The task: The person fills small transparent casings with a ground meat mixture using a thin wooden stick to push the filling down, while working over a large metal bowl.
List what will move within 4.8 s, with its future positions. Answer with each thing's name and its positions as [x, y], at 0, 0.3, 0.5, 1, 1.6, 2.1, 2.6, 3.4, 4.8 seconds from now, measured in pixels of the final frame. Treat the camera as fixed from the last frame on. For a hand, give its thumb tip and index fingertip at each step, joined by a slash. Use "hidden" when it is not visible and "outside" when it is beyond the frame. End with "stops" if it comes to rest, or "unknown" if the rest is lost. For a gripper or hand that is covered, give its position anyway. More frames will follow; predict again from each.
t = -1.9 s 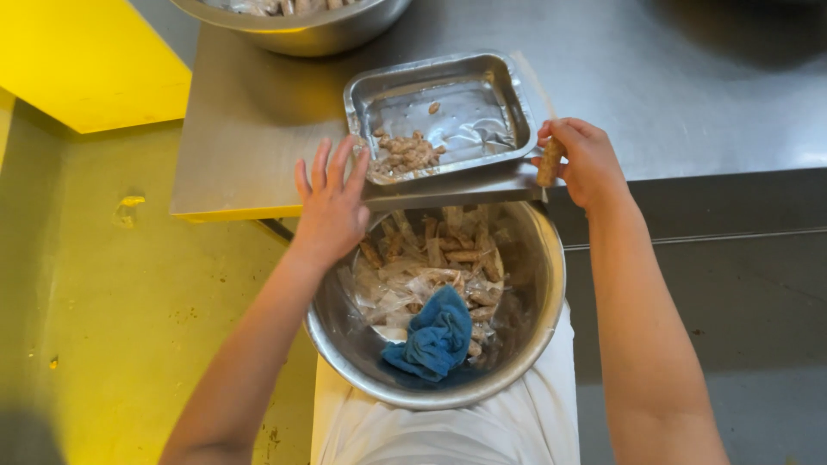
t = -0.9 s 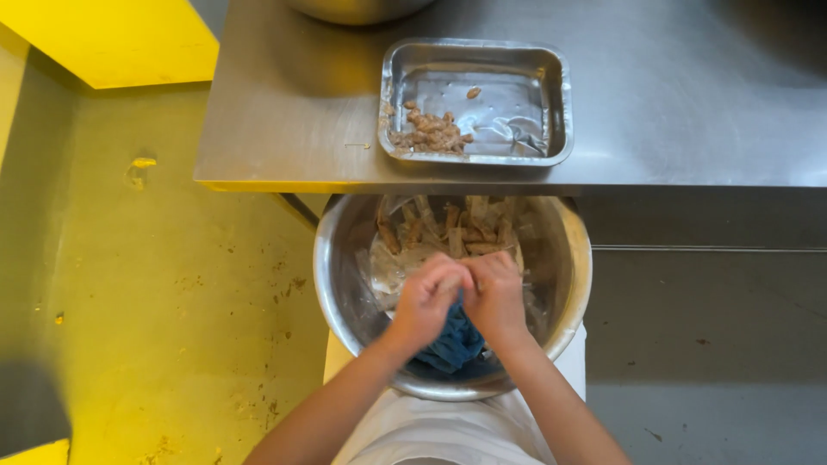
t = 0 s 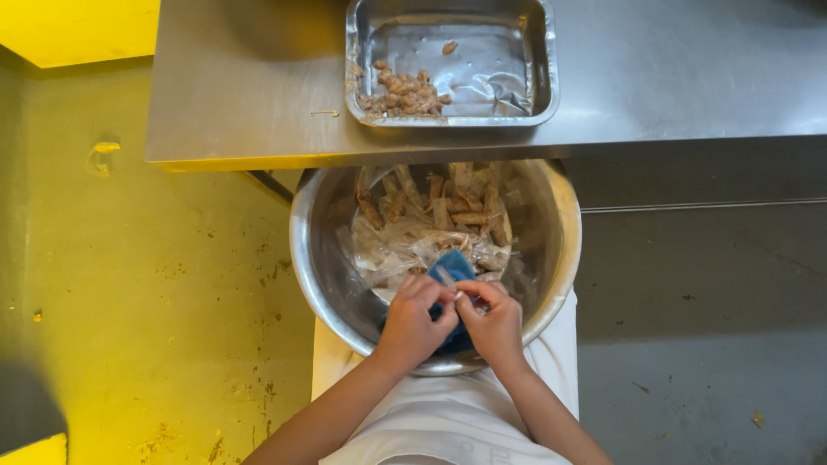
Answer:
blue cloth: [452, 274] [452, 274] [452, 274] [452, 274] [454, 327] [410, 320] [423, 300] stops
sausage in clear casing: [456, 294] [460, 294] [461, 290] [488, 281] [481, 298] [444, 322] hidden hidden hidden
sausage in clear casing: hidden hidden hidden hidden hidden hidden hidden [449, 304] [583, 268]
left hand: [450, 304]/[451, 300] [456, 293]/[458, 282] [458, 292]/[461, 284] [480, 274]/[490, 276] [471, 309]/[473, 265] [406, 268]/[408, 284] [370, 96]/outside [431, 212]/[435, 219] [403, 133]/[445, 69]
right hand: [459, 298]/[456, 287] [463, 290]/[470, 277] [463, 295]/[464, 287] [484, 276]/[479, 270] [485, 298]/[475, 299] [451, 326]/[446, 339] [452, 195]/[465, 198] [462, 275]/[453, 284] [576, 272]/[562, 269]

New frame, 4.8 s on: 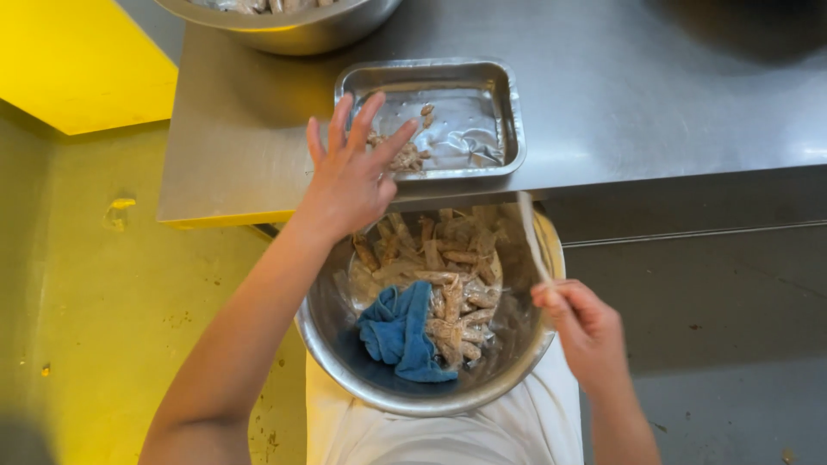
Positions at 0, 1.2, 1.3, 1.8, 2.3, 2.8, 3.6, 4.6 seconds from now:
blue cloth: [403, 331] [403, 331] [403, 331] [403, 331] [405, 343] [400, 330] [391, 353] [391, 353]
sausage in clear casing: [553, 294] [442, 324] [444, 332] [441, 330] [458, 339] [436, 354] [442, 358] hidden
sausage in clear casing: hidden hidden hidden hidden hidden hidden [479, 272] [436, 307]
left hand: [381, 180]/[414, 124] [433, 325]/[435, 323] [437, 338]/[438, 335] [436, 331]/[438, 326] [418, 311]/[417, 305] [418, 318]/[427, 325] [438, 348]/[447, 350] [430, 218]/[445, 234]
right hand: [546, 299]/[534, 296] [443, 325]/[443, 322] [446, 331]/[443, 321] [446, 336]/[441, 325] [458, 321]/[450, 318] [441, 359]/[437, 370] [478, 277]/[480, 271] [451, 269]/[440, 273]

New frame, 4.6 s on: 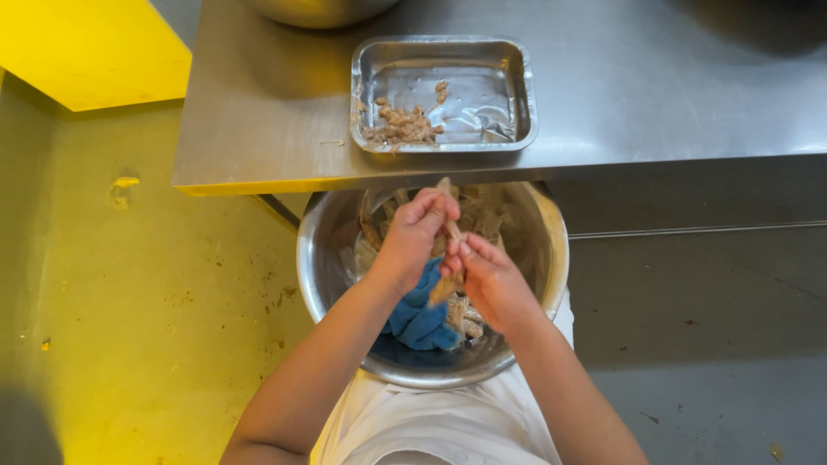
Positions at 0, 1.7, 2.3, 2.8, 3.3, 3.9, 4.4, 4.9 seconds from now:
sausage in clear casing: [446, 279] hidden [601, 228] hidden hidden [429, 315] [453, 286] [453, 266]
right hand: [462, 242]/[451, 247] [516, 267]/[505, 273] [602, 242]/[581, 245] [425, 264]/[422, 234] [449, 258]/[445, 260] [446, 310]/[444, 305] [481, 272]/[475, 272] [458, 265]/[455, 262]

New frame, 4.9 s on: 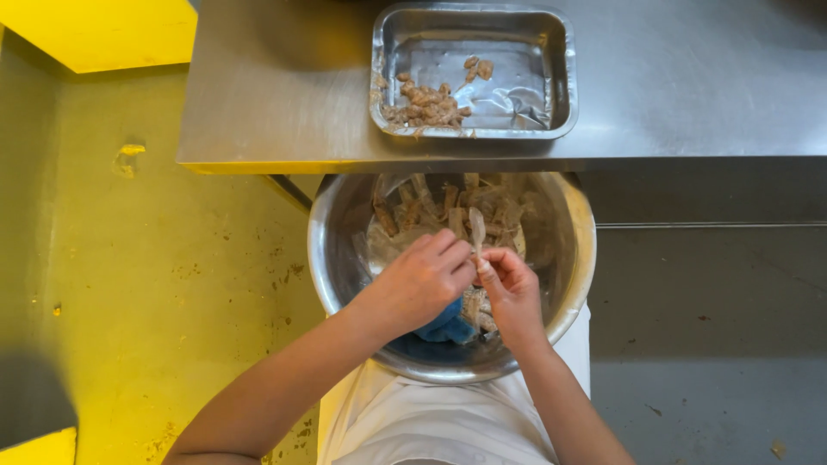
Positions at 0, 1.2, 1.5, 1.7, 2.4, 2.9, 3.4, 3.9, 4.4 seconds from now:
blue cloth: [443, 323] [443, 323] [443, 323] [443, 323] [450, 297] [405, 262] stops
sausage in clear casing: [479, 265] [472, 305] [462, 311] [464, 306] [467, 295] [448, 280] hidden hidden hidden
sausage in clear casing: hidden hidden hidden hidden hidden hidden [487, 247] [463, 313] [480, 295]
left hand: [470, 269]/[458, 272] [464, 310]/[464, 308] [456, 316]/[461, 310] [461, 304]/[463, 304] [463, 297]/[462, 287] [456, 302]/[448, 257] [470, 249]/[466, 233] [449, 212]/[454, 221] [478, 294]/[494, 272]
right hand: [483, 262]/[479, 259] [473, 306]/[477, 296] [464, 314]/[472, 307] [469, 310]/[464, 301] [468, 306]/[463, 308] [481, 253]/[476, 253] [486, 244]/[481, 246] [476, 281]/[467, 289] [474, 285]/[461, 294]

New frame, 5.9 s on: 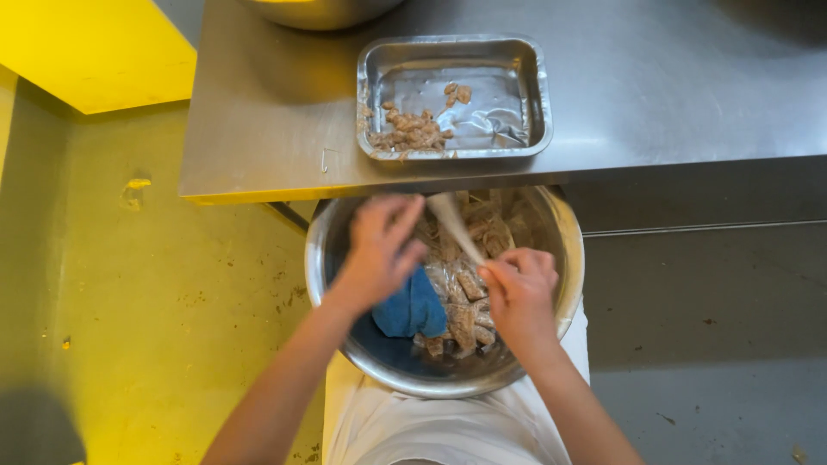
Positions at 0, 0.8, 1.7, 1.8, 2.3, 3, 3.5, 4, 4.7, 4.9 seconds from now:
blue cloth: [410, 307] [410, 307] [410, 307] [410, 307] [418, 284] [419, 278] stops
sausage in clear casing: [486, 271] [464, 294] [452, 319] [456, 320] [462, 329] [431, 321] [440, 286] hidden hidden hidden
sausage in clear casing: hidden hidden hidden hidden hidden hidden hidden [483, 242] [463, 316] [461, 325]
left hand: [416, 239]/[422, 194] [458, 290]/[460, 281] [449, 321]/[450, 318] [450, 318]/[452, 314] [434, 299]/[427, 285] [417, 284]/[423, 301] [432, 282]/[439, 267] [462, 253]/[464, 253] [408, 240]/[414, 225] [452, 301]/[464, 277]
right hand: [485, 272]/[484, 273] [471, 289]/[468, 286] [454, 324]/[452, 310] [453, 324]/[448, 316] [458, 306]/[451, 307] [433, 324]/[427, 329] [488, 241]/[493, 244] [490, 234]/[481, 238] [462, 294]/[452, 304] [456, 297]/[444, 303]

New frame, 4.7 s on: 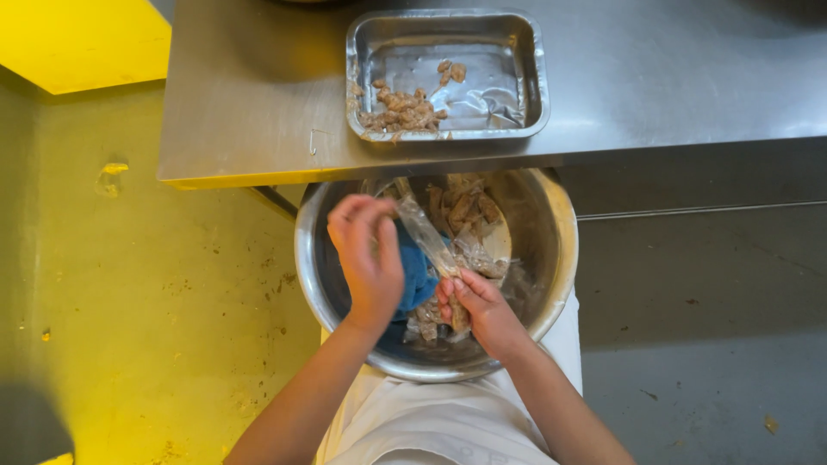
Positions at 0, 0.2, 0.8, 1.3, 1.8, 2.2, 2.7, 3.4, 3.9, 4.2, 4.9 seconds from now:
blue cloth: [415, 274] [415, 274] [415, 274] [415, 274] [415, 274] [415, 274] [415, 274] [415, 274] [415, 274] [407, 257] [417, 263]
sausage in clear casing: [456, 304] [454, 313] [569, 281] [570, 198] [542, 227] [437, 269] [443, 281] [443, 309] [448, 330] [454, 318] [428, 308]
left hand: [400, 228]/[406, 213] [445, 289]/[457, 265] [441, 180]/[434, 186] [339, 185]/[360, 124] [354, 163]/[397, 122] [436, 262]/[448, 268] [440, 270]/[444, 265] [437, 309]/[439, 301] [428, 287]/[430, 282] [420, 282]/[414, 276] [413, 279]/[417, 277]
right hand: [454, 282]/[445, 292] [448, 285]/[437, 291] [564, 286]/[551, 296] [584, 177]/[570, 169] [553, 193]/[537, 209] [440, 256]/[438, 257] [444, 285]/[443, 278] [445, 308]/[450, 296] [441, 305]/[433, 307] [453, 296]/[443, 299] [430, 305]/[423, 310]

